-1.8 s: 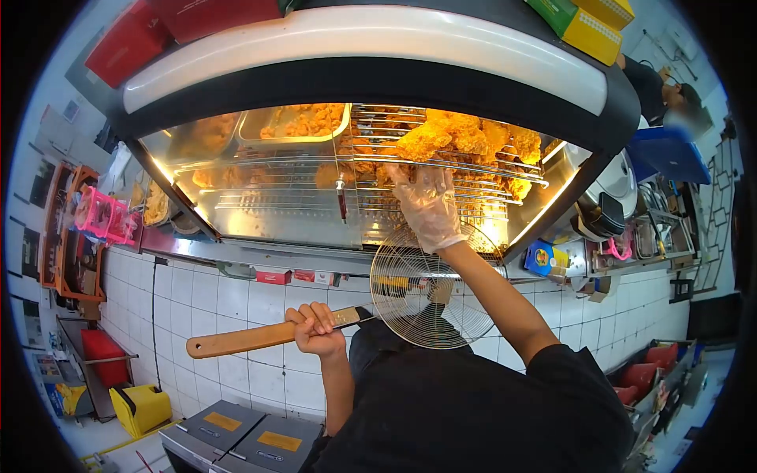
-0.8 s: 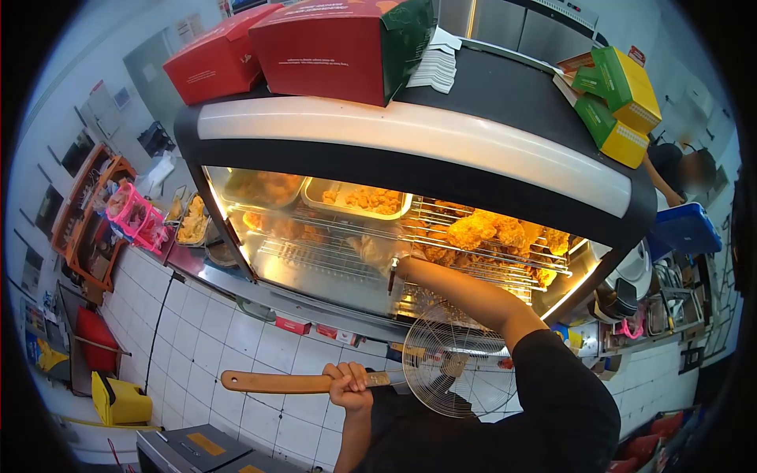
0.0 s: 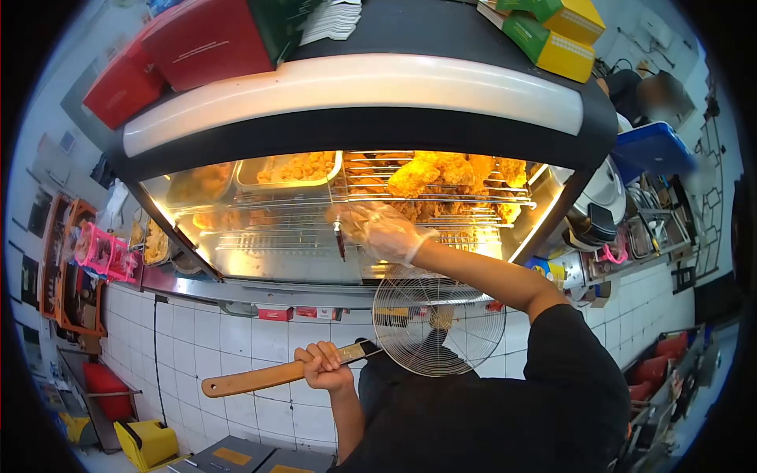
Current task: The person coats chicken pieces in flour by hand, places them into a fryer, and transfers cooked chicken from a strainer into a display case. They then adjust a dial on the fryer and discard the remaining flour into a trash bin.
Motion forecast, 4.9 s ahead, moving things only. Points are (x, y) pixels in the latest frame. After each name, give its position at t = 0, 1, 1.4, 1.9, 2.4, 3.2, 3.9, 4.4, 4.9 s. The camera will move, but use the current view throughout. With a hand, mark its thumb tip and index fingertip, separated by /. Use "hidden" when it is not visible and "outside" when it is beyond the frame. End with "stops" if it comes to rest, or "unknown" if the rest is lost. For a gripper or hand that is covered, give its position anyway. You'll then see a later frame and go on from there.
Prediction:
wire strainer with wooden handle: (414, 329) (420, 326) (394, 355) (358, 412) (340, 414) outside hidden outside outside
sliding glass display door: (254, 221) (254, 221) (256, 217) (318, 219) (423, 229) hidden hidden (409, 231) hidden
left hand: (315, 356)/(312, 364) (314, 357)/(312, 367) (266, 374)/(265, 382) outside outside (603, 426)/(597, 418) (634, 463)/(631, 464) (603, 467)/(600, 467) outside
right hand: (356, 233)/(339, 213) (400, 277)/(388, 260) (357, 263)/(346, 256) (432, 257)/(429, 253) (517, 250)/(516, 245) (528, 464)/(527, 459) outside (393, 408)/(396, 403) (341, 366)/(343, 367)

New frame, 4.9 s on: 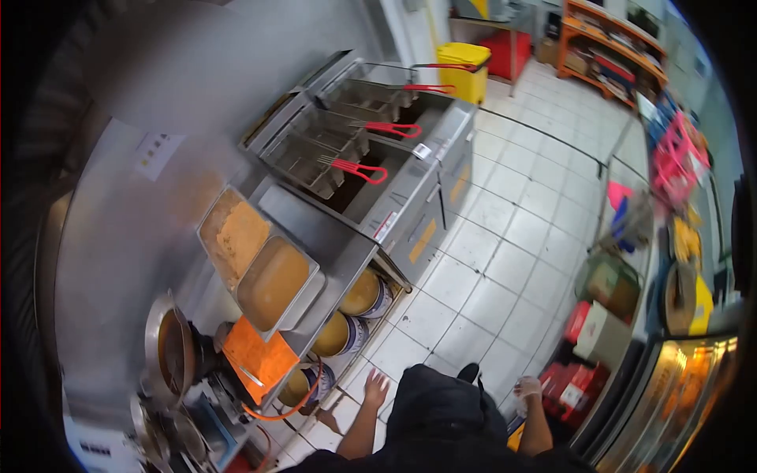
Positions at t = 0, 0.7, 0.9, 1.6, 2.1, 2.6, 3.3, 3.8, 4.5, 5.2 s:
gray fryer cabinet door: (420, 240) (414, 244) (411, 246) (448, 279) stops
left hand: (374, 378)/(372, 371) (424, 189)/(431, 192) (426, 194)/(438, 199) (472, 236)/(471, 253) (410, 248)/(413, 252) (400, 248)/(407, 248) (404, 245)/(407, 247) (404, 245)/(405, 249) (403, 246)/(406, 248) (430, 261)/(432, 266)
right hand: (519, 379)/(516, 380) (522, 300)/(520, 302) (526, 304)/(525, 307) (526, 281)/(524, 284) (490, 263)/(486, 254) (495, 260)/(492, 255) (500, 270)/(498, 269) (503, 273)/(500, 270) (505, 273)/(502, 270) (509, 282)/(506, 279)

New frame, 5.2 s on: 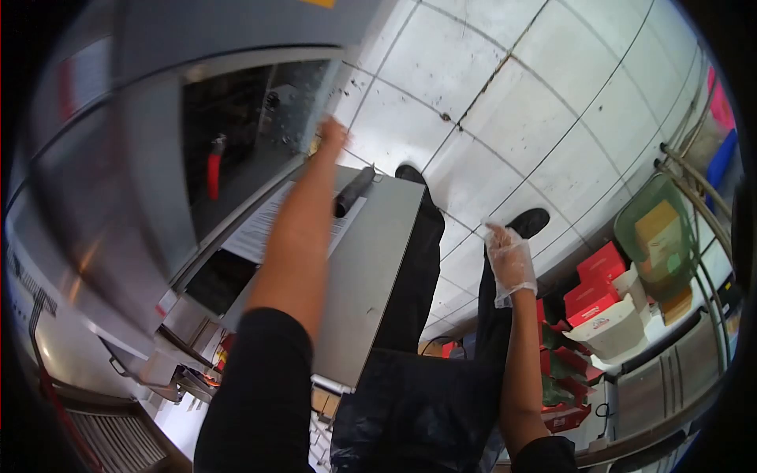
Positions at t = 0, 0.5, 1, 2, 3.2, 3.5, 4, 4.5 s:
left hand: (335, 117)/(342, 122) (469, 349)/(472, 348) (343, 412)/(333, 390) (296, 430)/(294, 426) (252, 411)/(254, 407) (256, 401)/(257, 399) (239, 391)/(237, 389) (239, 390)/(237, 388)
right hand: (495, 241)/(491, 229) (561, 375)/(563, 364) (612, 327)/(609, 332) (279, 410)/(283, 402) (240, 407)/(240, 406) (243, 399)/(245, 397) (233, 383)/(232, 381) (233, 382)/(233, 381)

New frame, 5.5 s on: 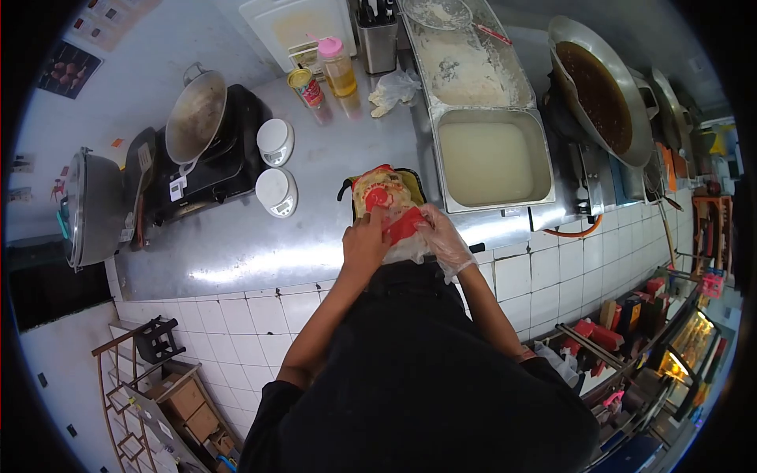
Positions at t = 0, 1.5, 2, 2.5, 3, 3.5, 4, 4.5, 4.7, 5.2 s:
printed plastic bag of raw chicken: (382, 201) (387, 205) (381, 196) (380, 188) (379, 205) (397, 208) (396, 215) (387, 220) (381, 218) (378, 220)
clear and red plastic bag: (406, 231) (403, 195) (405, 163) (424, 126) (449, 49) (406, 163) (413, 165) stops
left hand: (383, 232)/(379, 219) (379, 200)/(379, 187) (396, 194)/(392, 197) (395, 194)/(387, 201) (388, 215)/(377, 218) (399, 228)/(393, 223) (386, 222)/(388, 206) (370, 235)/(364, 193) (371, 230)/(365, 194) (359, 223)/(353, 191)
right hand: (415, 223)/(414, 218) (431, 214)/(388, 187) (383, 139)/(387, 147) (417, 87)/(415, 98) (412, 38)/(415, 37) (403, 183)/(395, 174) (418, 244)/(404, 236) (389, 228)/(392, 223) (381, 229)/(383, 220) (386, 231)/(388, 219)

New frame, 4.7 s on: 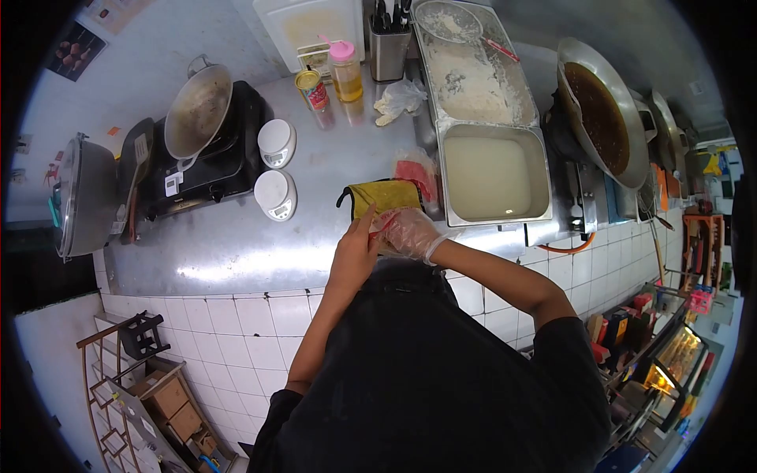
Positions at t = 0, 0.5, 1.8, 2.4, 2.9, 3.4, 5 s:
printed plastic bag of raw chicken: (384, 228) (382, 231) (377, 220) (399, 211) (393, 218) (400, 217) (386, 224)
left hand: (374, 241)/(371, 204) (364, 233)/(358, 200) (366, 225)/(366, 197) (375, 220)/(372, 198) (371, 228)/(371, 206) (373, 214)/(362, 201) (355, 216)/(349, 202)
right hand: (383, 239)/(385, 231) (389, 241)/(391, 230) (381, 241)/(375, 232) (486, 96)/(488, 97) (460, 102)/(465, 103) (448, 125)/(436, 122) (456, 83)/(453, 68)

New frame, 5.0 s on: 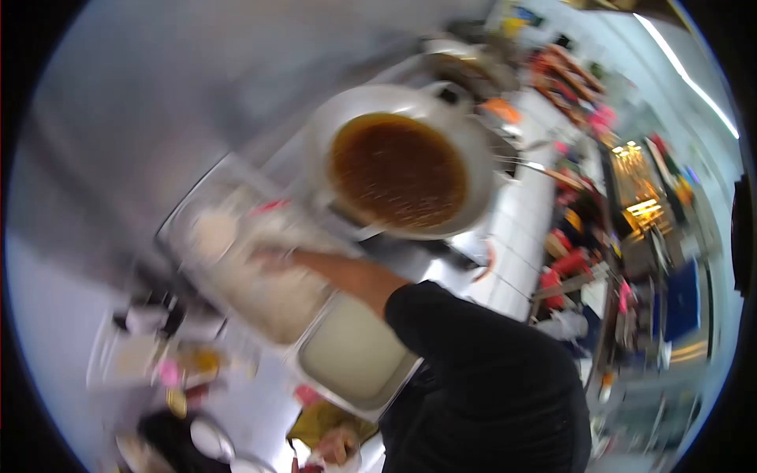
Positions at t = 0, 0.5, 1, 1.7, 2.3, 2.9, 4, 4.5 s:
right hand: (262, 278)/(248, 263) (274, 305)/(270, 307) (227, 276)/(216, 271) (295, 295)/(299, 287) (288, 328)/(282, 331) (265, 291)/(266, 297) (251, 276)/(244, 271) (245, 223)/(247, 219)

